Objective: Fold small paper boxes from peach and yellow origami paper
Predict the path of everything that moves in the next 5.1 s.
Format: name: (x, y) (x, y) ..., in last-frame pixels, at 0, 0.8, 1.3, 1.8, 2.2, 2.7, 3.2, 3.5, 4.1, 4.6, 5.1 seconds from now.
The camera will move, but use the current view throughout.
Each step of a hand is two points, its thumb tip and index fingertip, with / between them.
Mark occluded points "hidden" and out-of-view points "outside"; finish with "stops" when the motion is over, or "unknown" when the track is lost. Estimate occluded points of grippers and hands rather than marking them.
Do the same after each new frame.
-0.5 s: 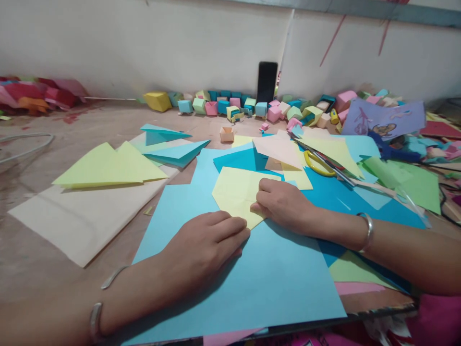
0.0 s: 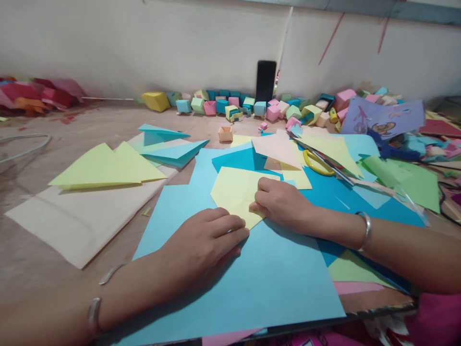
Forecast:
folded yellow origami paper: (240, 193) (239, 193) (245, 193) (244, 193) (247, 195) (254, 199) (244, 193) (244, 195) (238, 196) (232, 198) (233, 197)
left hand: (240, 245)/(248, 241) (240, 242)/(250, 237) (239, 243)/(249, 239) (249, 257)/(257, 231) (241, 249)/(241, 247) (231, 222)/(234, 212) (229, 223)/(245, 221) (236, 231)/(250, 226) (235, 224)/(237, 226) (238, 228)/(238, 232) (237, 228)/(239, 232)
right hand: (251, 202)/(262, 204) (250, 219)/(269, 216) (284, 197)/(301, 198) (264, 213)/(279, 209) (283, 179)/(268, 183) (281, 178)/(257, 172) (265, 192)/(255, 200) (264, 194)/(256, 202) (265, 229)/(256, 226) (257, 215)/(257, 205) (258, 218)/(256, 208)

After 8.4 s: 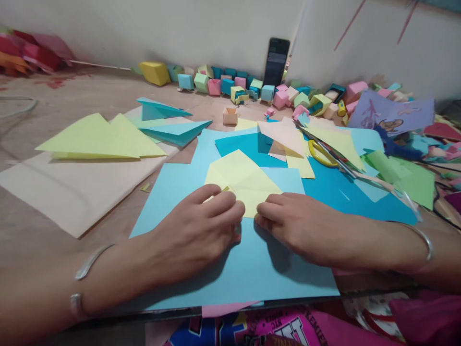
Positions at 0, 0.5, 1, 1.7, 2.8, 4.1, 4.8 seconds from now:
left hand: (241, 232)/(232, 230) (216, 220)/(198, 241) (231, 227)/(208, 240) (235, 226)/(227, 221) (234, 231)/(228, 236) (228, 238)/(230, 243) (243, 239)/(244, 229)
right hand: (269, 224)/(273, 237) (268, 226)/(271, 234) (264, 223)/(271, 234) (271, 175)/(253, 171) (259, 197)/(267, 205) (255, 191)/(265, 197) (255, 194)/(264, 192)

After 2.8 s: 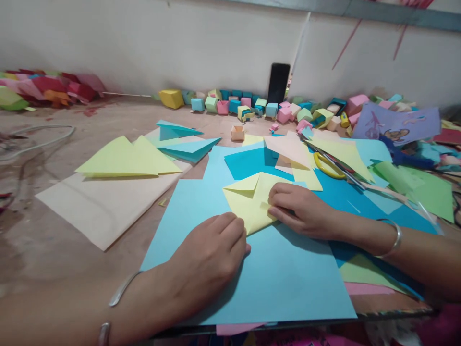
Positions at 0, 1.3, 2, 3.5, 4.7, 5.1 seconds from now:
left hand: (246, 244)/(240, 249) (241, 251)/(243, 257) (255, 253)/(256, 242) (257, 254)/(254, 254) (240, 213)/(244, 213) (254, 236)/(254, 236)
right hand: (269, 210)/(277, 217) (264, 204)/(275, 209) (264, 206)/(273, 204) (282, 213)/(296, 205) (281, 195)/(278, 201) (271, 211)/(279, 207)

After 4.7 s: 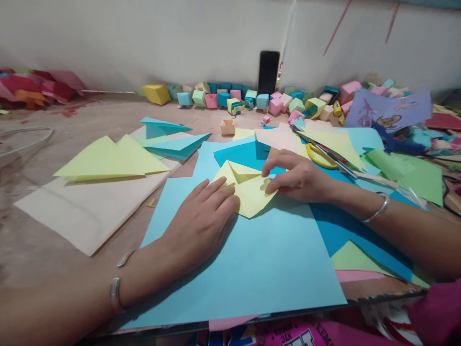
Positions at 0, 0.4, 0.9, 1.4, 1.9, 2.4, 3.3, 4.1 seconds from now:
left hand: (230, 210)/(235, 210) (244, 232)/(245, 232) (242, 237)/(242, 239) (245, 233)/(250, 228) (244, 234)/(255, 228) (243, 231)/(258, 218) (244, 231)/(259, 215) (244, 231)/(255, 219)
right hand: (271, 190)/(269, 196) (261, 206)/(270, 201) (253, 197)/(267, 194) (252, 198)/(266, 192) (251, 198)/(265, 189) (253, 187)/(264, 186) (258, 201)/(267, 191) (255, 210)/(269, 197)

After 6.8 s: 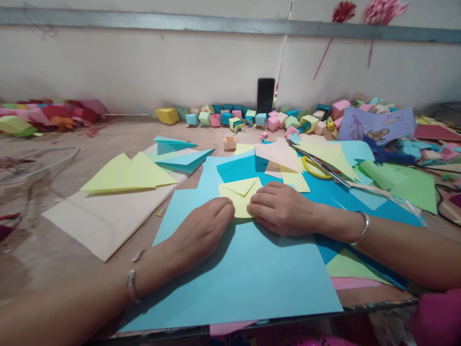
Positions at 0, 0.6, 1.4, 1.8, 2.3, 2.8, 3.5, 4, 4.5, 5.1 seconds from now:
folded yellow origami paper: (241, 196) (241, 198) (240, 201) (240, 201) (240, 205) (242, 194) (250, 178) (255, 168) stops
left hand: (224, 217)/(232, 222) (230, 207)/(227, 214) (227, 202)/(227, 196) (232, 204)/(229, 193) (229, 200)/(230, 187) (235, 206)/(231, 189) (244, 185)/(240, 183) (242, 173)/(239, 173) (251, 178)/(243, 170) (249, 178)/(243, 175)
right hand: (257, 217)/(254, 215) (254, 201)/(257, 204) (254, 200)/(258, 200) (254, 201)/(258, 201) (255, 201)/(260, 202) (253, 195)/(256, 172) (262, 176)/(267, 172) (267, 170)/(265, 164) (266, 171)/(264, 167) (265, 172)/(261, 167)

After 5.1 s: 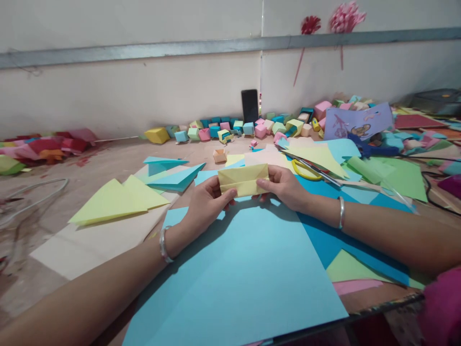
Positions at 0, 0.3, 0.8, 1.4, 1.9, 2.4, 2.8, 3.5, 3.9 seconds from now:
folded yellow origami paper: (243, 181) (244, 181) (242, 188) (229, 195) (224, 201) (223, 207) (235, 237) (244, 231) (246, 211)
left hand: (240, 190)/(235, 187) (235, 187)/(235, 186) (229, 189)/(232, 182) (241, 200)/(249, 181) (237, 216)/(240, 198) (242, 219)/(242, 202) (241, 251)/(249, 240) (241, 243)/(255, 232) (236, 231)/(248, 224)
right hand: (255, 183)/(252, 177) (255, 182)/(252, 177) (260, 187)/(252, 184) (255, 200)/(248, 199) (247, 214)/(248, 202) (252, 212)/(241, 197) (263, 225)/(239, 230) (259, 225)/(248, 236) (258, 213)/(256, 218)

